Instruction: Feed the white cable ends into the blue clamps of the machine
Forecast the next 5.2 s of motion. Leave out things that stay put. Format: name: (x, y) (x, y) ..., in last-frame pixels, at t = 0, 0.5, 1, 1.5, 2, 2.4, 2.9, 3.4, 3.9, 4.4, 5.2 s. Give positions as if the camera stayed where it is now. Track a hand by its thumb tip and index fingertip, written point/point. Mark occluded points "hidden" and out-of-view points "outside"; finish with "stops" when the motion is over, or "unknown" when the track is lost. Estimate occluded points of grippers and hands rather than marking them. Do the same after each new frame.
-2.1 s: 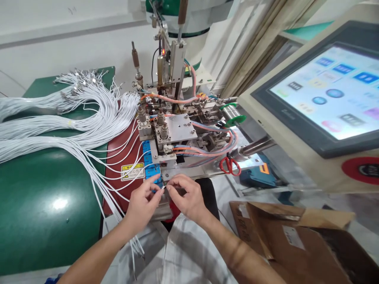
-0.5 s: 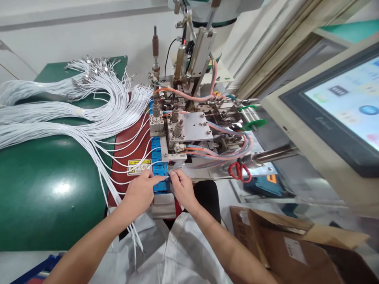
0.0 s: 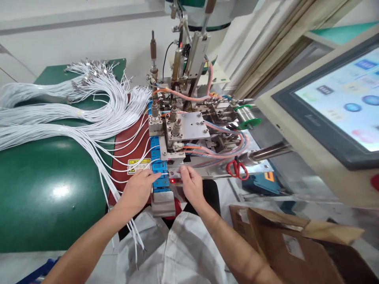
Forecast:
white cable: (159, 174) (144, 171) stops
white cable: hidden (130, 218) (168, 189) (168, 190) (166, 185) (164, 185) (166, 187) (165, 184) (164, 180) (160, 175) (159, 176)
left hand: (151, 179)/(161, 173) (135, 223)/(139, 233) (162, 192)/(170, 186) (170, 191)/(172, 191) (167, 187)/(170, 186) (166, 187)/(167, 188) (167, 188)/(168, 191) (166, 186)/(167, 176) (160, 184)/(162, 177) (151, 178)/(156, 178) (151, 178)/(157, 178)
right hand: (182, 167)/(178, 175) (190, 170)/(186, 181) (185, 187)/(179, 189) (177, 183)/(175, 191) (176, 184)/(173, 187) (173, 183)/(171, 187) (175, 185)/(173, 191) (172, 182)/(171, 185) (176, 178)/(175, 182) (173, 175)/(172, 179) (171, 169)/(175, 180)

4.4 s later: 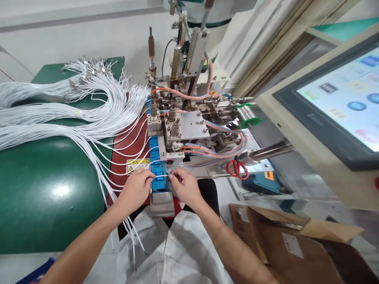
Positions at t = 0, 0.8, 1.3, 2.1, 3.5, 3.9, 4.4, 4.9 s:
white cable: (159, 176) (159, 176) (157, 173) (144, 170) stops
left hand: (150, 178)/(155, 179) (150, 179)/(156, 178) (150, 184)/(155, 177) (157, 189)/(163, 185) (167, 184)/(168, 190) (167, 184)/(166, 192) (167, 184)/(169, 186) (164, 185)/(168, 189)
right hand: (172, 176)/(171, 179) (171, 169)/(174, 180) (179, 166)/(176, 174) (186, 185)/(177, 183) (175, 182)/(172, 186) stops

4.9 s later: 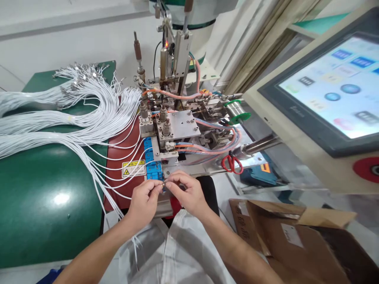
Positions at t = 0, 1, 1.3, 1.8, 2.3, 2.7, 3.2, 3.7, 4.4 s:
white cable: (160, 185) (159, 184) (156, 177) (155, 177) (155, 178) (155, 177) (139, 172) stops
left hand: (160, 185)/(164, 189) (157, 186)/(158, 180) (146, 180)/(151, 179) (147, 178)/(152, 178) (146, 179)/(152, 179) (145, 181)/(151, 177) (133, 243)/(133, 231) (153, 224)/(148, 225) (133, 152)/(137, 152)
right hand: (168, 182)/(167, 185) (170, 179)/(170, 184) (168, 177)/(167, 180) (169, 174)/(168, 179) (166, 171)/(169, 181) (171, 168)/(173, 178) (182, 173)/(179, 184) (188, 176)/(185, 187) (203, 166)/(203, 172)

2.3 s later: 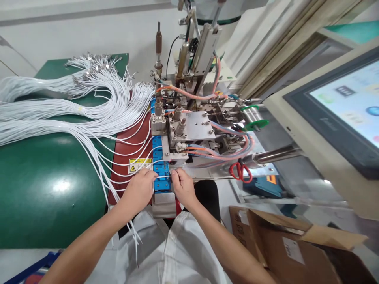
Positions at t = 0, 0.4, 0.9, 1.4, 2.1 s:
white cable: (160, 177) (160, 176) (144, 169) stops
left hand: (153, 177)/(158, 177) (151, 179)/(157, 175) (134, 238)/(134, 226) (156, 223)/(151, 224) (142, 149)/(146, 149)
right hand: (174, 171)/(175, 182) (179, 169)/(179, 179) (192, 175)/(187, 187) (198, 180)/(193, 190) (211, 170)/(210, 176)

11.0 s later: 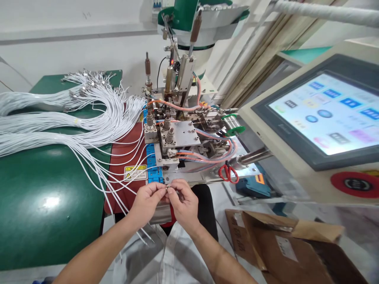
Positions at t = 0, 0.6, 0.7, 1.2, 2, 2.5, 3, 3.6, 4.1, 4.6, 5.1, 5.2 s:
white cable: (162, 189) (164, 190) (164, 189) (164, 190) (163, 188) (163, 189) (164, 190) (163, 189) (163, 190) (157, 183) stops
left hand: (169, 189)/(168, 193) (165, 192)/(169, 196) (166, 190)/(168, 194) (166, 192)/(170, 195) (164, 188)/(165, 195) (165, 192)/(168, 198) (166, 193)/(169, 183) (164, 193)/(167, 181) (164, 193)/(166, 183) (150, 184)/(155, 184) (147, 182)/(153, 184) (147, 182)/(153, 184)
right hand: (170, 189)/(168, 189) (173, 190)/(169, 193) (174, 187)/(171, 192) (172, 188)/(171, 193) (172, 191)/(170, 190) (172, 188)/(171, 195) (171, 187)/(172, 193) (171, 187)/(171, 192) (171, 186)/(170, 190) (169, 181)/(168, 185) stops

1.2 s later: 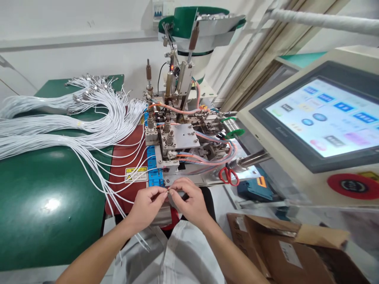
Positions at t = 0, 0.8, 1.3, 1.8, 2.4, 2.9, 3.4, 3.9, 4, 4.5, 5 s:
white cable: (164, 191) (163, 189) (163, 190) (164, 191) (164, 190) (163, 191) (158, 184) stops
left hand: (166, 193)/(170, 196) (164, 189)/(166, 196) (165, 194)/(168, 199) (166, 195)/(170, 185) (164, 195)/(167, 183) (164, 194)/(167, 185) (151, 185)/(156, 185) (148, 183)/(154, 185) (147, 183)/(154, 185) (147, 183)/(154, 186) (145, 187)/(152, 187)
right hand: (172, 189)/(171, 194) (173, 192)/(170, 192) (173, 190)/(171, 196) (172, 188)/(172, 195) (171, 188)/(171, 193) (171, 187)/(170, 192) (169, 182)/(168, 187) (168, 182)/(169, 187) (167, 183)/(169, 188) (165, 177)/(167, 185) (167, 177)/(170, 187)

